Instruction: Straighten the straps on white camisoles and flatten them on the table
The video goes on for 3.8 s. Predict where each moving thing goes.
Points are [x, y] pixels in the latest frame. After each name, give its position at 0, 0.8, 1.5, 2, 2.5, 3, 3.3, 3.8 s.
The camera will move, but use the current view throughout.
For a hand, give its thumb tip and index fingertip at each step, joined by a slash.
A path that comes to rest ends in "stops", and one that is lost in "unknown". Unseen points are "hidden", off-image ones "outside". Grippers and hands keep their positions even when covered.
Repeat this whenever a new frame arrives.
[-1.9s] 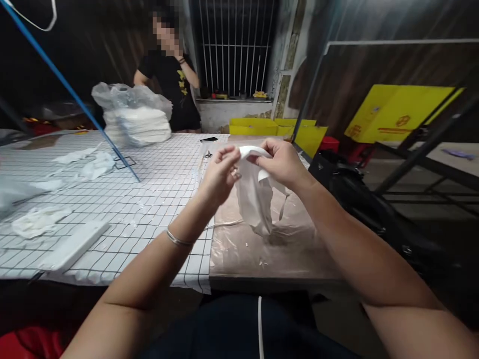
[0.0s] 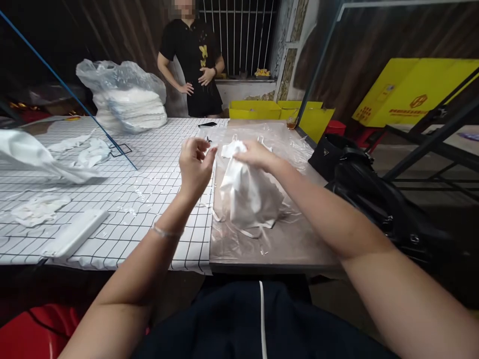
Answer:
white camisole: [249, 192] [262, 158] [274, 127] [261, 178] [262, 221] [258, 218] [269, 220] [273, 226]
left hand: [224, 155]/[217, 155] [219, 128]/[219, 126] [245, 117]/[241, 118] [221, 186]/[226, 192] [226, 240]/[227, 235] [232, 236]/[229, 227] [215, 234]/[222, 233] [228, 246]/[232, 252]

